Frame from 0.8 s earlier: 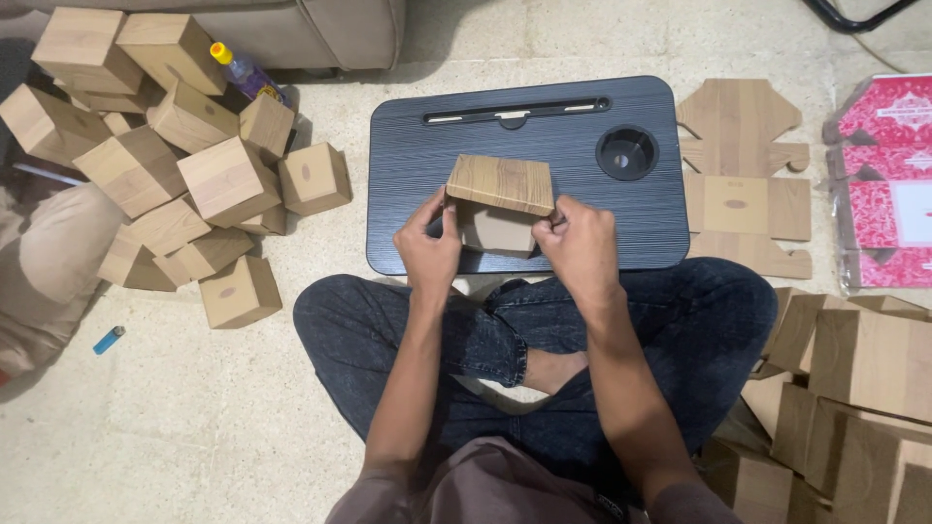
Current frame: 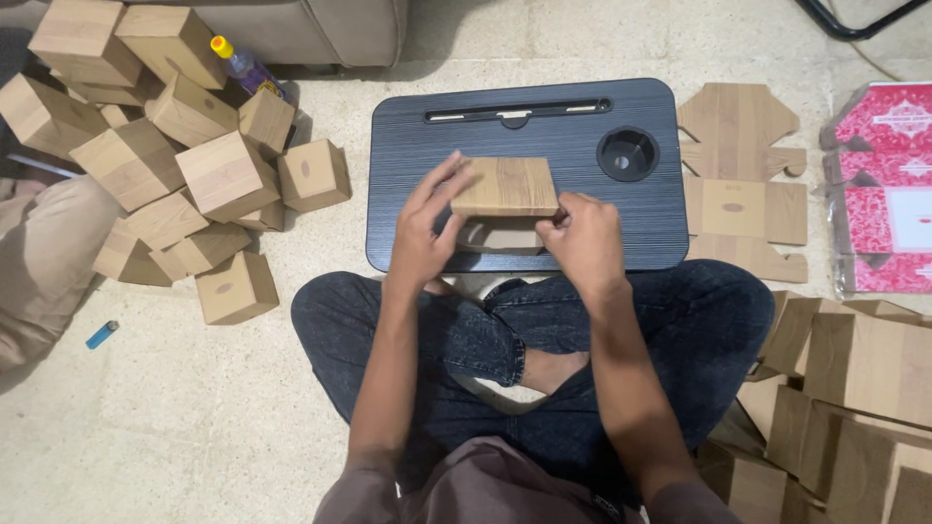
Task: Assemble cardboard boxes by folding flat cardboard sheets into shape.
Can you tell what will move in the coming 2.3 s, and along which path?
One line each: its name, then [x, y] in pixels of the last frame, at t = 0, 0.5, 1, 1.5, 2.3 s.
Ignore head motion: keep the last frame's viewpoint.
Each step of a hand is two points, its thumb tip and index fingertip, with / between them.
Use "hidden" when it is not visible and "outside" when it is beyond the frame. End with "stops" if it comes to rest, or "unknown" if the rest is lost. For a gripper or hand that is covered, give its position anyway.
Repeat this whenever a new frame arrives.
wood-patterned cardboard box: [504, 201] [495, 196] [494, 201] [498, 201] [725, 314]
left hand: [470, 205]/[469, 165] [471, 231]/[478, 207] [467, 244]/[479, 222] [465, 215]/[436, 183] [700, 335]/[653, 245]
right hand: [551, 224]/[556, 227] [517, 238]/[506, 205] [512, 250]/[505, 224] [528, 206]/[556, 174] [818, 396]/[798, 316]

